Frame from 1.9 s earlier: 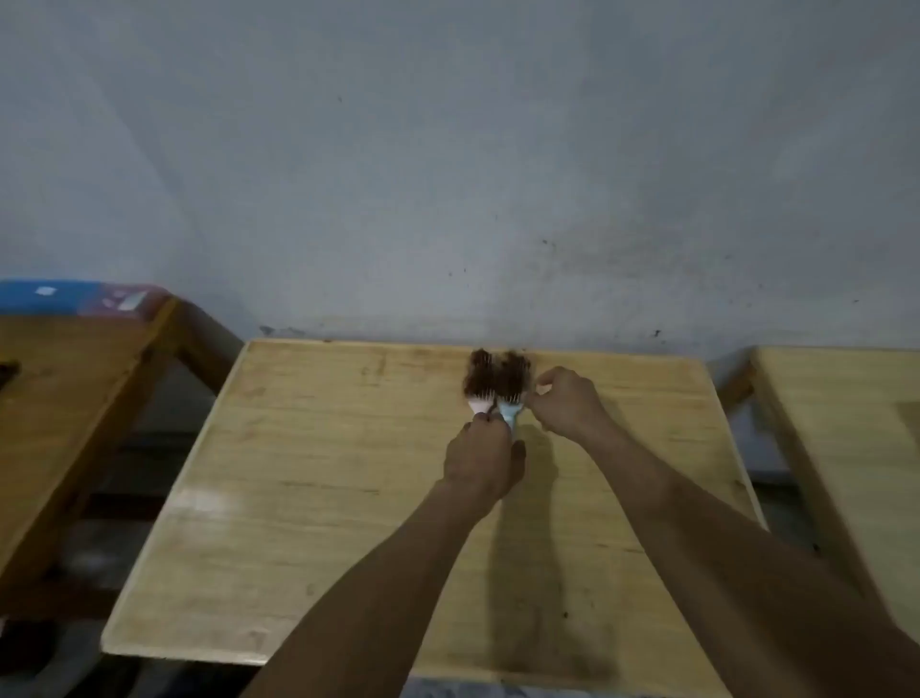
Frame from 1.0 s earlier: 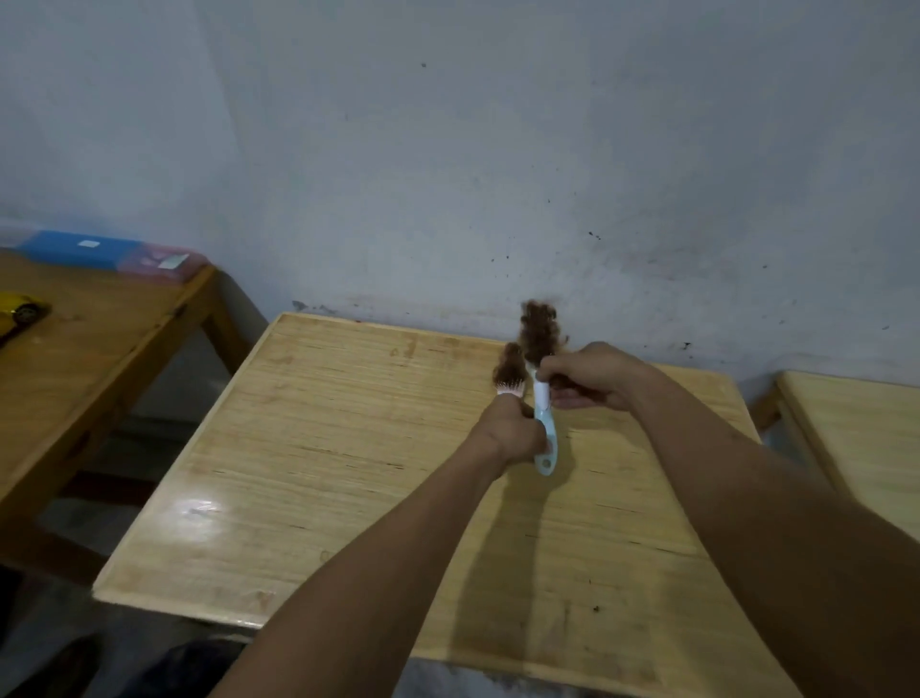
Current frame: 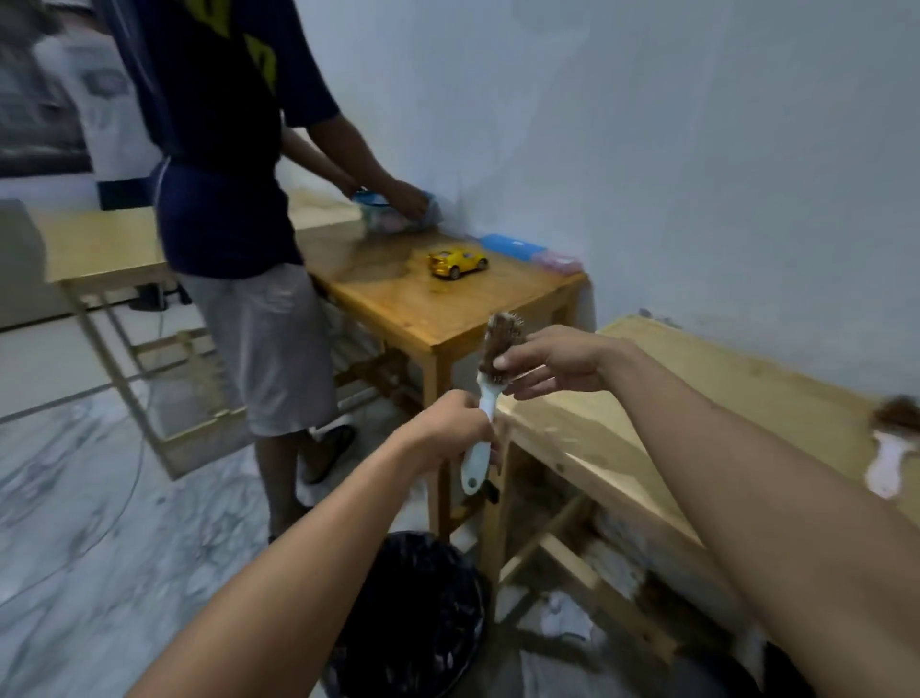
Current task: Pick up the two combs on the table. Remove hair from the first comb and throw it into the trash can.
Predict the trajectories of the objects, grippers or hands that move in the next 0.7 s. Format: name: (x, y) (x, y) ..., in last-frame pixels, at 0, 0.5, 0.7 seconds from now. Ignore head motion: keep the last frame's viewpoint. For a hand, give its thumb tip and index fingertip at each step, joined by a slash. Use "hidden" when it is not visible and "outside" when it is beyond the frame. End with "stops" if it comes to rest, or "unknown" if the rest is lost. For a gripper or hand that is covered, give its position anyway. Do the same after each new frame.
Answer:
light blue hairbrush: (487, 402) (405, 511) (415, 507)
clump of brown hair: (500, 343) (410, 457) (420, 498)
left hand: (496, 436)/(493, 423) (418, 481)/(415, 502) (420, 511)/(413, 535)
right hand: (500, 369)/(494, 369) (416, 480)/(415, 480) (438, 510)/(427, 505)

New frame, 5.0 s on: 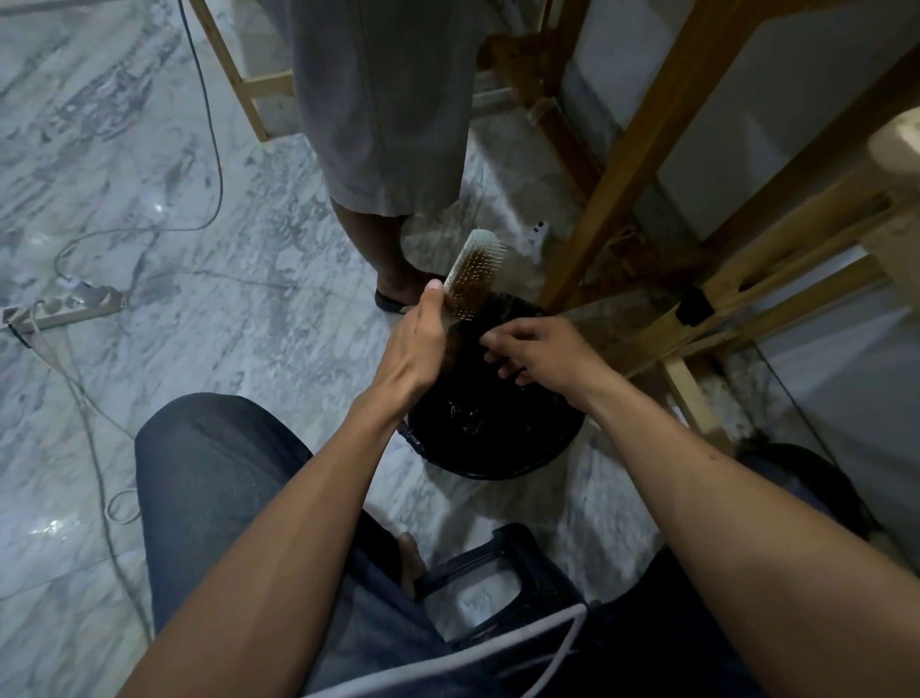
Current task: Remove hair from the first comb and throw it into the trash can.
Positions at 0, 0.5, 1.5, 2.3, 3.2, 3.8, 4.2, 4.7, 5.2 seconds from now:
light blue hairbrush: (460, 285) (478, 296) (472, 291) (460, 268) (489, 285) (510, 285) (459, 290) (474, 285) (502, 274)
clump of brown hair: (471, 292) (492, 303) (497, 307) (482, 279) (511, 292) (532, 303) (493, 304) (506, 305) (554, 293)
left hand: (437, 274)/(450, 338) (450, 280)/(453, 339) (467, 301)/(453, 331) (452, 283)/(439, 313) (477, 295)/(463, 317) (492, 292)/(488, 321) (448, 297)/(444, 333) (457, 295)/(453, 332) (480, 270)/(460, 320)
right hand: (485, 336)/(482, 339) (479, 343)/(475, 341) (523, 319)/(517, 332) (525, 355)/(520, 369) (531, 364)/(529, 379) (499, 353)/(501, 325) (549, 349)/(544, 365) (526, 339)/(504, 308) (571, 287)/(562, 300)

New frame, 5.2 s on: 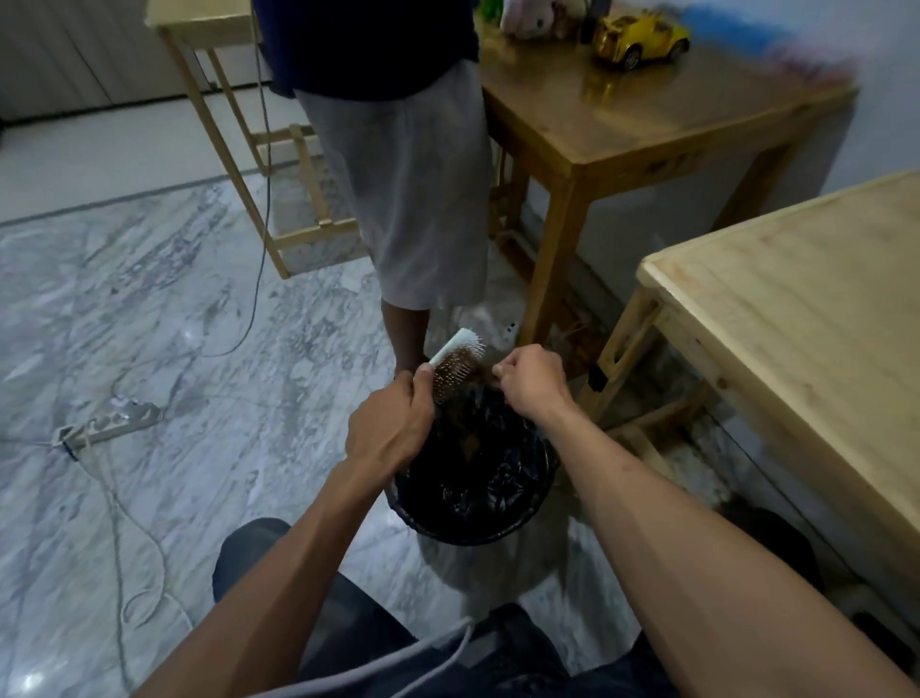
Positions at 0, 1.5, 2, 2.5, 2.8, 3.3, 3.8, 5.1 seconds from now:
light blue hairbrush: (444, 363) (439, 263) (437, 284) (425, 318) (425, 336) (425, 306) (424, 325) (434, 346)
clump of brown hair: (463, 370) (471, 262) (447, 312) (481, 453) (463, 451) (463, 451) hidden hidden
left hand: (426, 361)/(420, 397) (455, 262)/(422, 321) (424, 279)/(416, 311) (420, 319)/(399, 353) (419, 343)/(400, 369) (419, 311)/(401, 351) (412, 331)/(402, 366) (415, 359)/(418, 386)
right hand: (501, 369)/(498, 379) (486, 368)/(486, 383) (446, 328)/(443, 333) (489, 355)/(495, 358) (482, 384)/(466, 374) (476, 385)/(469, 391) (488, 411)/(471, 378) (483, 380)/(473, 349)

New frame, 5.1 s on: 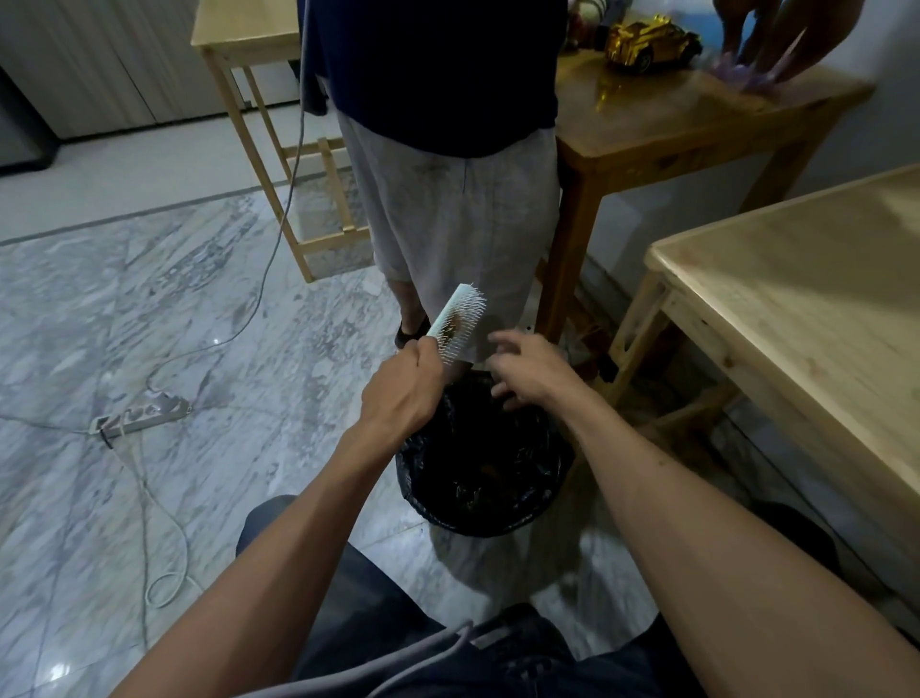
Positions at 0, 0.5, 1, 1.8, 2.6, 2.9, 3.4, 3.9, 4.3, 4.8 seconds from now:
light blue hairbrush: (447, 328) (441, 341) (451, 336) (452, 333) (449, 337) (463, 342) (454, 338) (449, 332) (448, 338) (459, 353)
left hand: (429, 339)/(431, 368) (431, 354)/(428, 377) (438, 346)/(434, 368) (439, 344)/(433, 364) (436, 346)/(431, 368) (448, 351)/(442, 371) (442, 348)/(439, 368) (433, 339)/(436, 357) (428, 332)/(442, 360) (419, 341)/(442, 392)
right hand: (494, 364)/(485, 337) (482, 321)/(478, 340) (472, 335)/(474, 339) (467, 322)/(475, 320) (512, 315)/(503, 320) (480, 323)/(482, 324) (517, 319)/(500, 341) (491, 341)/(486, 356) (515, 394)/(502, 397) (490, 341)/(487, 340)

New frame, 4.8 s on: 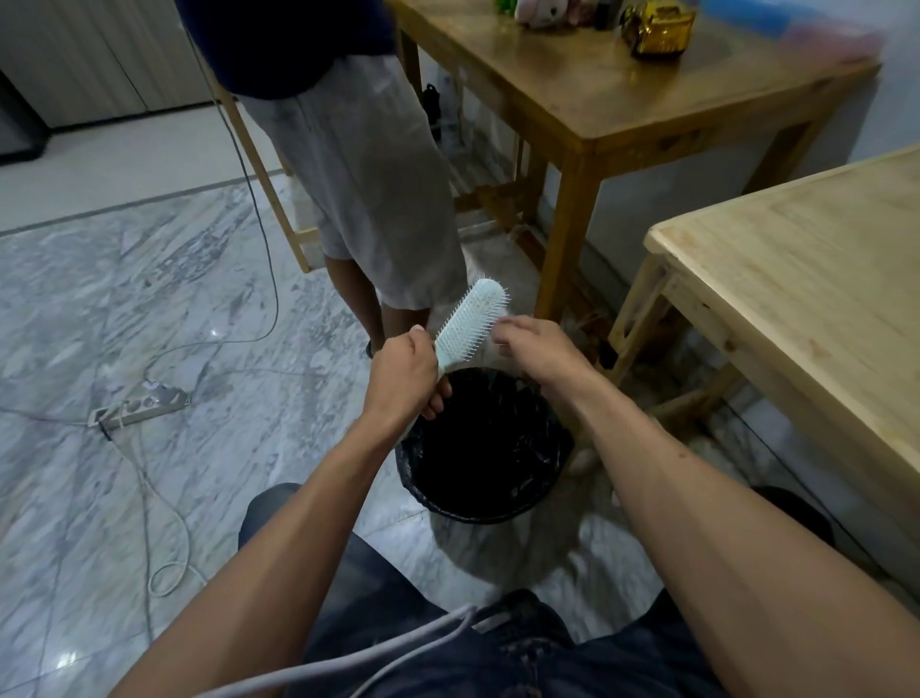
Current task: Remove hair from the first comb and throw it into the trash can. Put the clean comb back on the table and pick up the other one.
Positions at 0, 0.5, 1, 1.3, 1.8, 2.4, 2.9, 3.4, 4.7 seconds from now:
light blue hairbrush: (457, 340) (468, 338) (492, 361) (492, 355) (484, 328) (447, 341) (437, 319) (442, 308) outside
left hand: (416, 328)/(440, 379) (437, 334)/(451, 347) (427, 390)/(420, 397) (473, 339)/(492, 397) (468, 339)/(453, 382) (434, 353)/(417, 394) (421, 341)/(399, 373) (431, 330)/(421, 372) outside
right hand: (488, 327)/(486, 327) (494, 353)/(476, 343) (513, 309)/(509, 326) (521, 297)/(517, 305) (518, 280)/(518, 279) (523, 294)/(513, 297) (518, 321)/(515, 348) (508, 307)/(500, 310) outside

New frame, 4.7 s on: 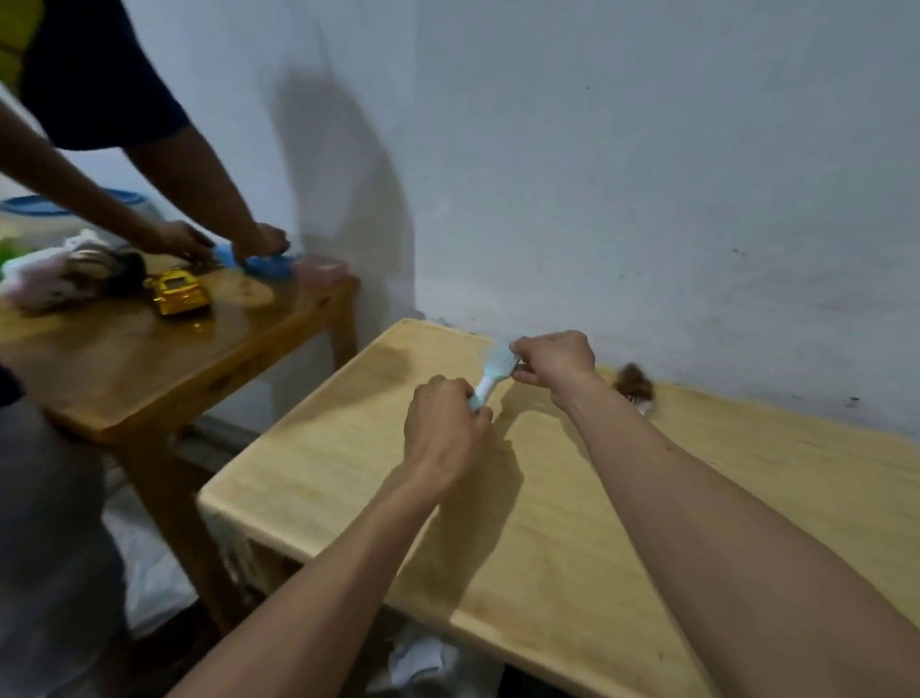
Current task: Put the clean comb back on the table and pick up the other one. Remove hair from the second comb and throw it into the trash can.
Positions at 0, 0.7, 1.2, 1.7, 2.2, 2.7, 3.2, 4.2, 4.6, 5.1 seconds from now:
light blue hairbrush: (490, 377) (509, 380) (521, 365) (511, 378) (511, 378) (511, 378) hidden hidden hidden hidden
pale pink hairbrush: (638, 402) (638, 402) (638, 402) (646, 413) (549, 373) (156, 498) outside outside outside outside
clump of brown hair: (632, 383) (632, 383) (631, 383) (630, 383) (540, 318) (240, 399) outside outside outside outside
left hand: (482, 404)/(472, 401) (509, 398)/(495, 396) (550, 379)/(511, 354) (640, 448)/(615, 447) (560, 403)/(530, 399) (244, 450)/(239, 457) outside outside outside outside
right hand: (513, 349)/(519, 358) (526, 357)/(530, 366) (562, 336)/(567, 345) (612, 385)/(641, 397) (525, 333)/(539, 340) (194, 420)/(232, 414) (23, 641)/(59, 690) (98, 596)/(70, 612) outside outside

